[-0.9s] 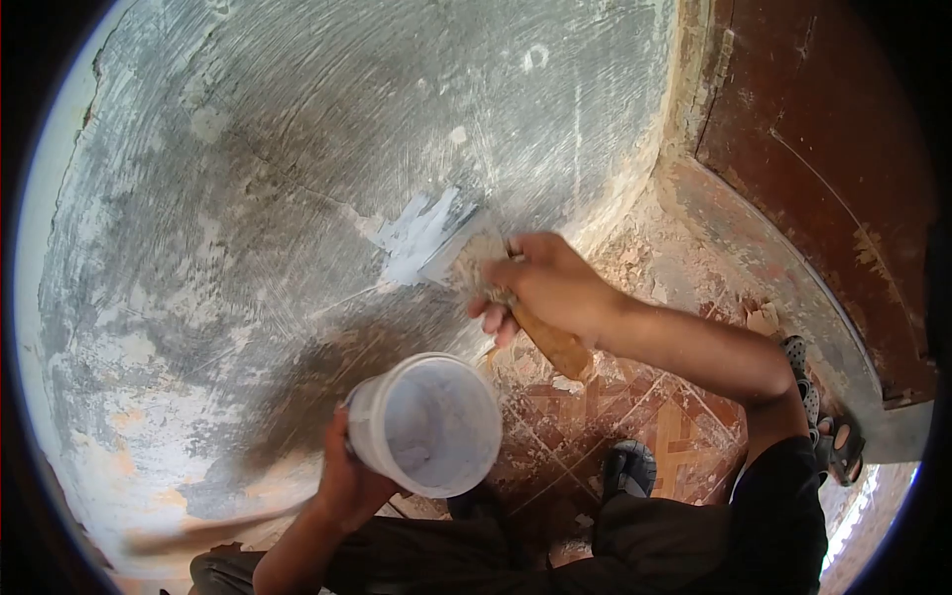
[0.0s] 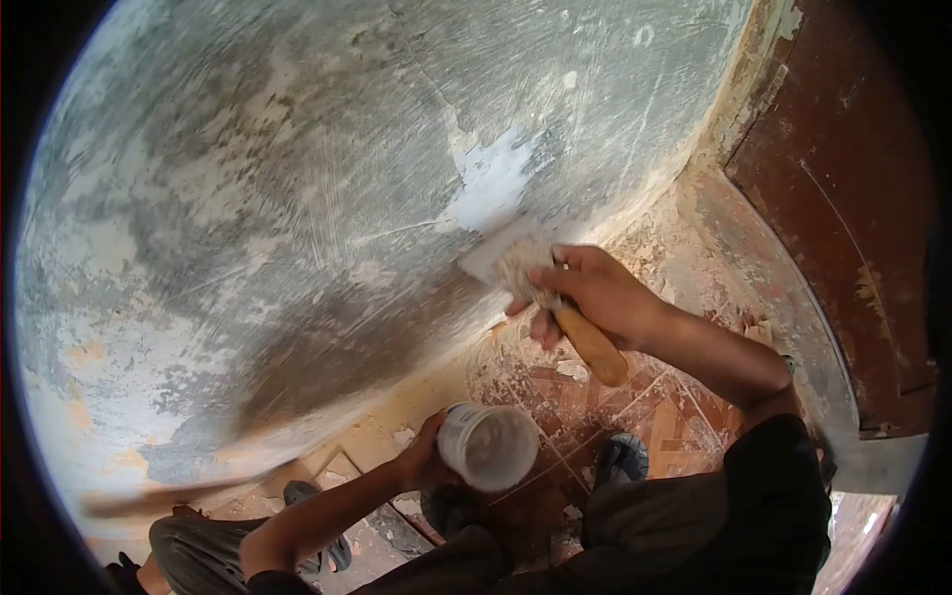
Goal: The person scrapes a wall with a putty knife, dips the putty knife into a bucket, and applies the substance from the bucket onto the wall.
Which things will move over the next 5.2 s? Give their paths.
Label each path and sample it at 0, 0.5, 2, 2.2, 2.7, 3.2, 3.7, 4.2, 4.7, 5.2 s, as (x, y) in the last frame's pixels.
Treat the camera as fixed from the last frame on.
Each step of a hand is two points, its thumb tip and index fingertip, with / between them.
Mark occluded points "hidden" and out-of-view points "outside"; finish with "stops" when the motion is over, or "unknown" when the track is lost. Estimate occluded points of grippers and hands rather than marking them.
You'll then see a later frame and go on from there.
putty knife with wooden handle: (541, 295) (624, 174) (461, 253) (489, 267) (468, 260) (446, 276) (530, 272) (509, 234) (449, 278) (537, 279)
small white plastic bucket: (489, 446) (492, 447) (466, 440) stops
left hand: (442, 405)/(483, 420) (453, 415)/(490, 435) (421, 445)/(426, 445) (417, 454)/(427, 456) (411, 437)/(420, 443) (417, 442)/(424, 447) (424, 454)/(425, 449) (428, 468)/(428, 463) (412, 451)/(416, 448) (404, 446)/(409, 447)
right hand: (532, 265)/(516, 277) (655, 140)/(599, 167) (450, 299)/(457, 234) (473, 297)/(488, 247) (460, 289)/(479, 230) (450, 323)/(454, 259) (524, 294)/(536, 254) (498, 261)/(512, 213) (466, 311)/(457, 274) (540, 305)/(549, 269)

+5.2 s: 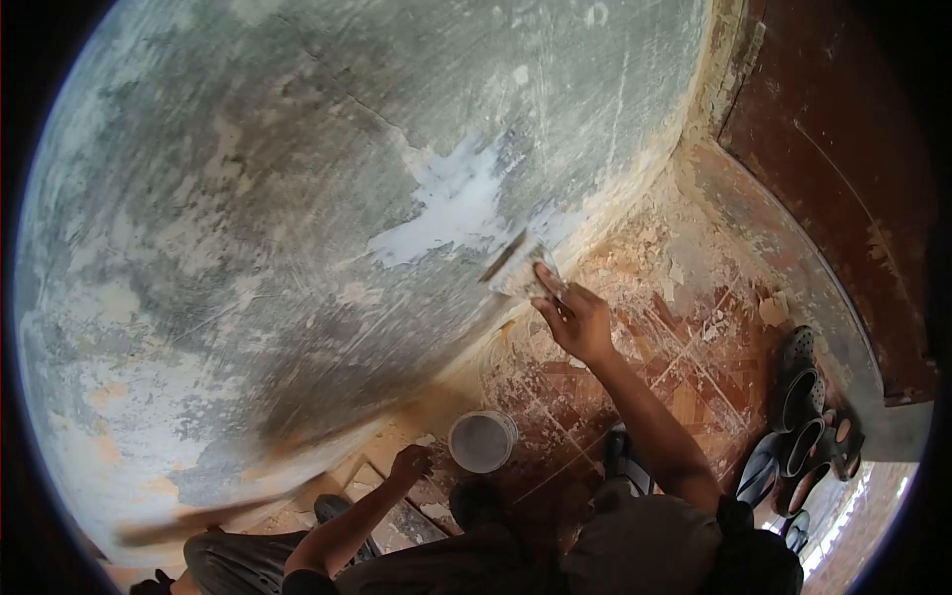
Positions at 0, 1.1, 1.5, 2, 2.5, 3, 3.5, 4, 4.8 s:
putty knife with wooden handle: (531, 277) (528, 298) (540, 294) (473, 344) (459, 295) (519, 237) (498, 330) (458, 301) (428, 318)
left hand: (425, 451)/(431, 452) (478, 464)/(420, 380) (475, 473)/(474, 411) (487, 498)/(487, 485) (409, 489)/(399, 482) (445, 482)/(431, 470) (449, 495)/(440, 482) (454, 491)/(444, 477) (465, 504)/(460, 489)
right hand: (537, 303)/(541, 265) (527, 317)/(535, 278) (532, 318)/(542, 280) (509, 349)/(481, 342) (512, 303)/(452, 295) (534, 264)/(519, 232) (515, 359)/(498, 315) (482, 347)/(470, 263) (429, 340)/(424, 298)

